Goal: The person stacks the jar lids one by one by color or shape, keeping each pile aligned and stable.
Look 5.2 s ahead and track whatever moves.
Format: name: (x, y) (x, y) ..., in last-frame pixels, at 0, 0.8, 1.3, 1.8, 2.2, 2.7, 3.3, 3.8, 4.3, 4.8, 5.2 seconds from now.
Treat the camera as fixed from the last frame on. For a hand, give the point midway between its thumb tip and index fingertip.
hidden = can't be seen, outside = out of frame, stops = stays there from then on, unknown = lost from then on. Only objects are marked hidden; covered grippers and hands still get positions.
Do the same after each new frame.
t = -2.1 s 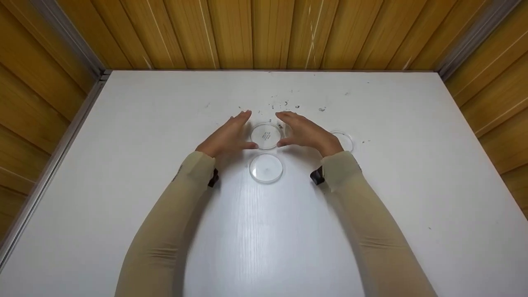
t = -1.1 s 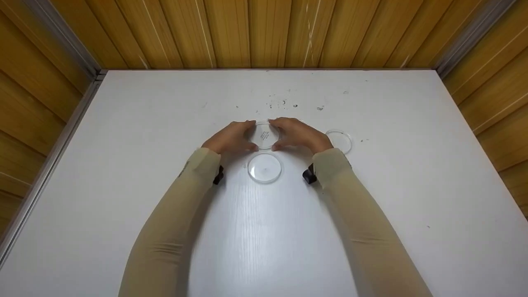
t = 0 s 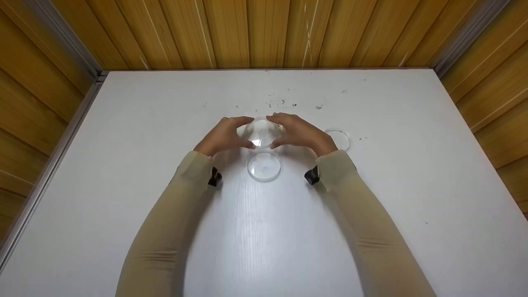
large clear round lid: (262, 133) (262, 147) (263, 155) (263, 160) stops
left hand: (259, 136) (258, 151) (259, 159) (259, 163) (261, 164) stops
right hand: (273, 134) (273, 149) (275, 158) (274, 163) stops

